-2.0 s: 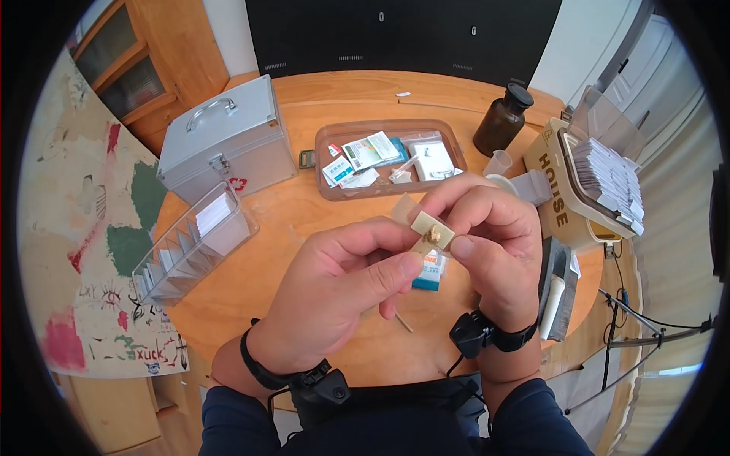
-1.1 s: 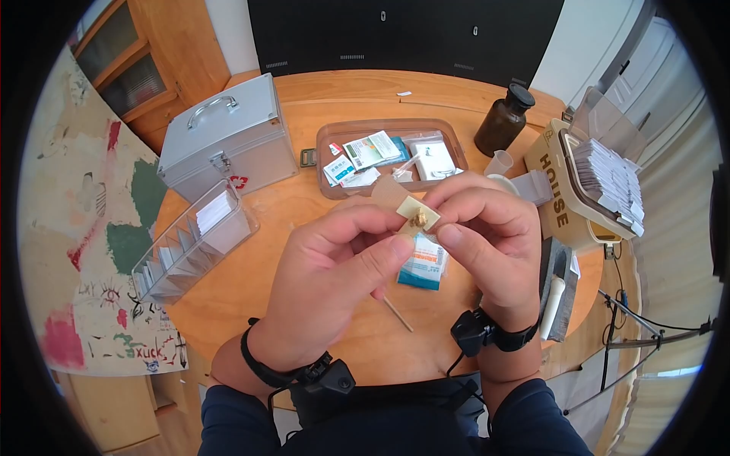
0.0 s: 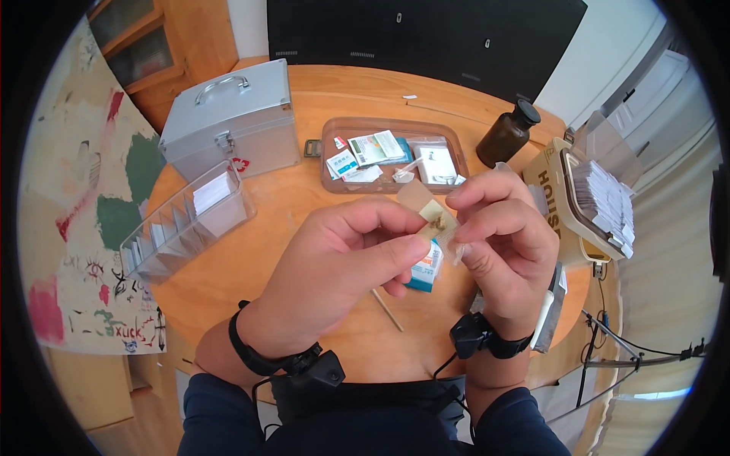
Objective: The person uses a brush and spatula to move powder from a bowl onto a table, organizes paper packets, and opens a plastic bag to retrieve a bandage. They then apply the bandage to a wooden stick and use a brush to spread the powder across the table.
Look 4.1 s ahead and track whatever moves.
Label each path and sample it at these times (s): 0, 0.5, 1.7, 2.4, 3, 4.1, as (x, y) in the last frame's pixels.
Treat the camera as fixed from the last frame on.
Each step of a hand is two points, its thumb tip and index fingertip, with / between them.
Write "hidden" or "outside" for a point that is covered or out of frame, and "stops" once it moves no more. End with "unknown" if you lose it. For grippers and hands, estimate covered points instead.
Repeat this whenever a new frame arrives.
short wooden stick: (427, 233) (427, 234) (425, 219) (421, 224) (414, 228) (410, 241)
tan adhesive bandage: (437, 219) (433, 215) (429, 211) (416, 225) (412, 220) (422, 205)
left hand: (415, 243)/(422, 231) (418, 251)/(418, 237) (415, 236)/(419, 212) (407, 245)/(408, 212) (395, 240)/(411, 211) (375, 215)/(395, 189)
right hand: (454, 244)/(460, 236) (443, 239)/(450, 232) (437, 232)/(444, 201) (389, 258)/(393, 236) (389, 262)/(397, 244) (395, 259)/(398, 246)

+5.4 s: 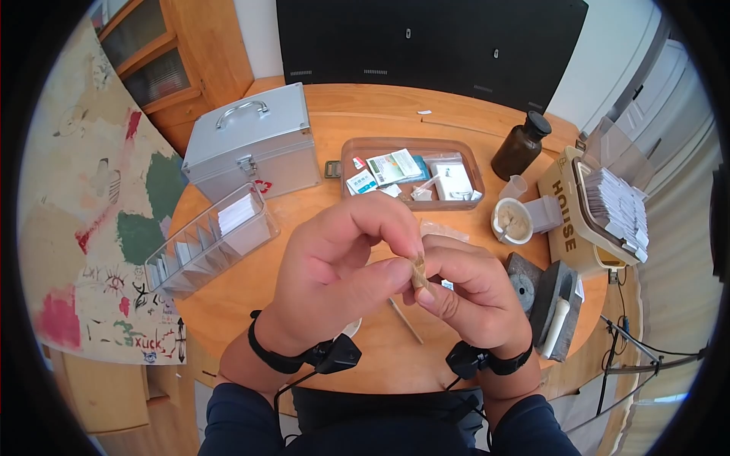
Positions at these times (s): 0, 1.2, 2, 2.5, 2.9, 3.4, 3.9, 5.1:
short wooden stick: (420, 282) (432, 267) (426, 283) (424, 276) (422, 263) (431, 248) (436, 252) (424, 240)
tan adhesive bandage: (419, 268) (429, 254) (398, 281) (408, 275) (408, 260) (415, 244) (421, 247) (406, 236)
left hand: (408, 273)/(407, 258) (408, 254)/(412, 235) (392, 294)/(401, 257) (391, 290)/(400, 261) (392, 273)/(399, 249) (403, 250)/(403, 230) (399, 248)/(405, 226) (393, 238)/(394, 220)
right hand: (416, 291)/(406, 290) (429, 276)/(417, 267) (426, 291)/(420, 280) (428, 285)/(425, 272) (436, 275)/(432, 259) (443, 260)/(444, 239) (440, 264)/(450, 250) (444, 255)/(458, 240)

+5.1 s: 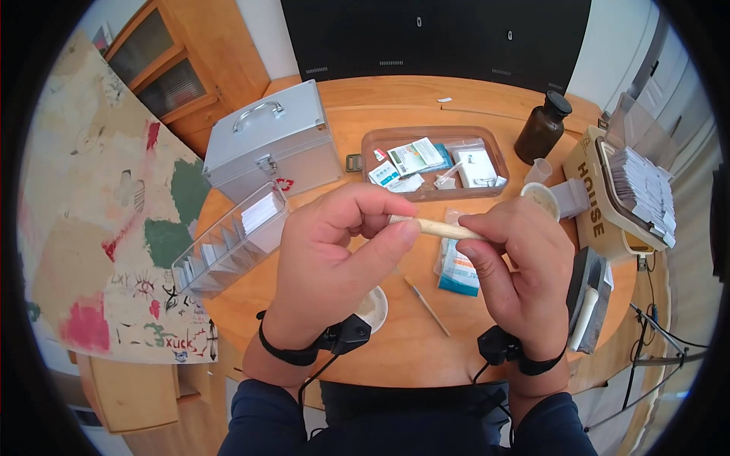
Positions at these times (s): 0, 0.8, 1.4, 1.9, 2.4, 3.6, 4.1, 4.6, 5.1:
short wooden stick: (439, 229) (441, 227) (436, 233) (434, 242) (382, 239) (564, 269) (576, 280) (567, 277) (565, 271)
tan adhesive bandage: (420, 226) (424, 223) (414, 230) (420, 231) (380, 236) (572, 260) (573, 262) stops
left hand: (406, 228)/(407, 210) (409, 227)/(409, 206) (409, 249)/(404, 219) (404, 248)/(416, 205) (371, 236)/(372, 223) (579, 260)/(583, 251) (592, 271)/(595, 265) (583, 271)/(587, 264) (565, 253)/(573, 223)
right hand: (461, 245)/(474, 228) (460, 239)/(475, 226) (452, 244)/(466, 233) (445, 235)/(426, 262) (422, 248)/(416, 258) (615, 345)/(625, 336) (613, 340)/(620, 333) unknown

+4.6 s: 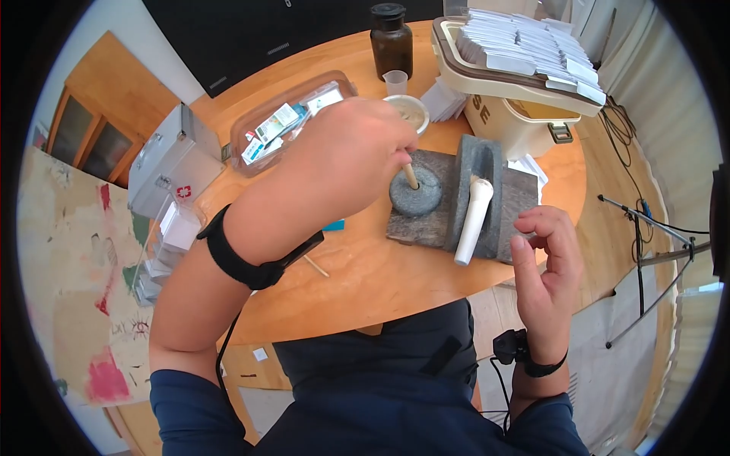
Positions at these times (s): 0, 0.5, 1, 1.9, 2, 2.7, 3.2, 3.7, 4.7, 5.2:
green and white paper packet: (277, 122) (277, 122) (277, 122) (274, 124) (274, 127) (264, 107) (202, 217) (196, 218) (206, 217) (205, 217)
blue and clear plastic bag: (300, 114) (300, 114) (300, 114) (300, 114) (300, 114) (300, 114) (300, 114) (300, 114) (300, 114) (285, 114)
left hand: (402, 156)/(405, 146) (339, 143)/(340, 109) (185, 213)/(192, 202) (180, 222)/(187, 217) (182, 221)/(189, 217) (188, 220)/(194, 218) (190, 221)/(205, 208) (194, 222)/(197, 210) (199, 226)/(200, 213) (198, 223)/(202, 213)

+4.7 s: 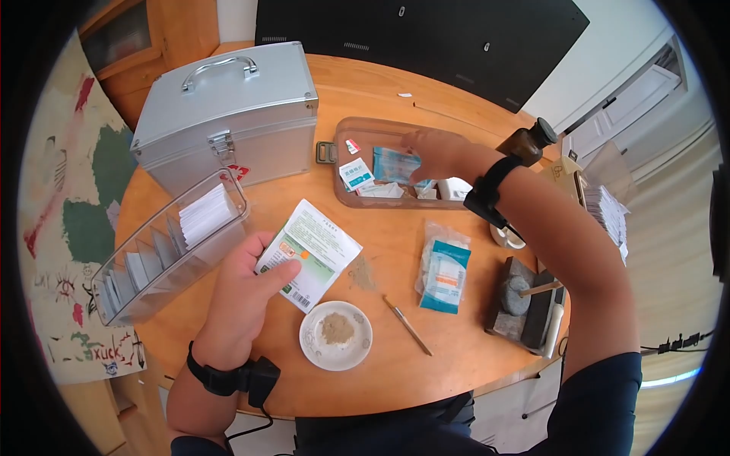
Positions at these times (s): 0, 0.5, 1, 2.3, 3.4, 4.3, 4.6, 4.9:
green and white paper packet: (309, 254) (310, 254) (338, 248) (416, 144) stops
blue and clear plastic bag: (398, 166) (398, 147) (448, 94) (383, 170) (381, 185) (371, 188) (382, 184) (379, 183)
left hand: (295, 263)/(292, 239) (295, 259)/(295, 240) (310, 248)/(314, 224) (366, 180)/(367, 174) (342, 184)/(333, 190) (347, 198)/(341, 194) (349, 177)/(352, 166) (360, 182)/(359, 186)
right hand: (418, 175)/(410, 150) (409, 147)/(406, 136) (461, 99)/(461, 95) (401, 165)/(400, 178) (385, 185)/(393, 190) (376, 192)/(384, 195) (384, 183)/(385, 192) (386, 184)/(389, 194)

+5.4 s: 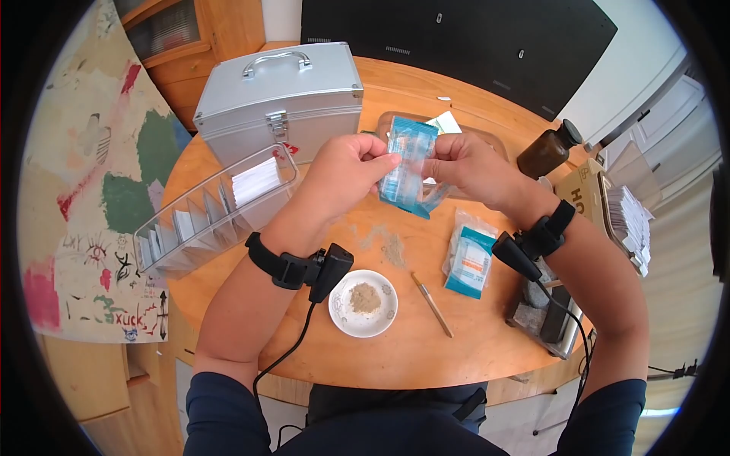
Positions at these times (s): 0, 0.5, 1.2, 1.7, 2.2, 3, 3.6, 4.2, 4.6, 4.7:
blue and clear plastic bag: (408, 166) (425, 171) (406, 167) (413, 161) (390, 160) (392, 163) (386, 181) (392, 184) stops
white wrapped bandage: hidden hidden hidden hidden (411, 163) (442, 101) (395, 137) (391, 136) (387, 137) (384, 147)
left hand: (398, 157)/(395, 165) (405, 151)/(402, 143) (398, 166)/(397, 153) (391, 168)/(412, 167) (383, 162)/(381, 149) (388, 182)/(376, 164) (394, 176)/(384, 161) (386, 158)/(382, 149) (383, 158)/(381, 154) (384, 159)/(382, 155)
right hand: (416, 166)/(415, 172) (419, 168)/(438, 170) (412, 165)/(426, 178) (423, 158)/(429, 174) (439, 147)/(436, 147) (446, 104)/(443, 108) (403, 138)/(407, 142) (401, 157)/(404, 151) (402, 161)/(400, 147) (402, 162)/(399, 146)

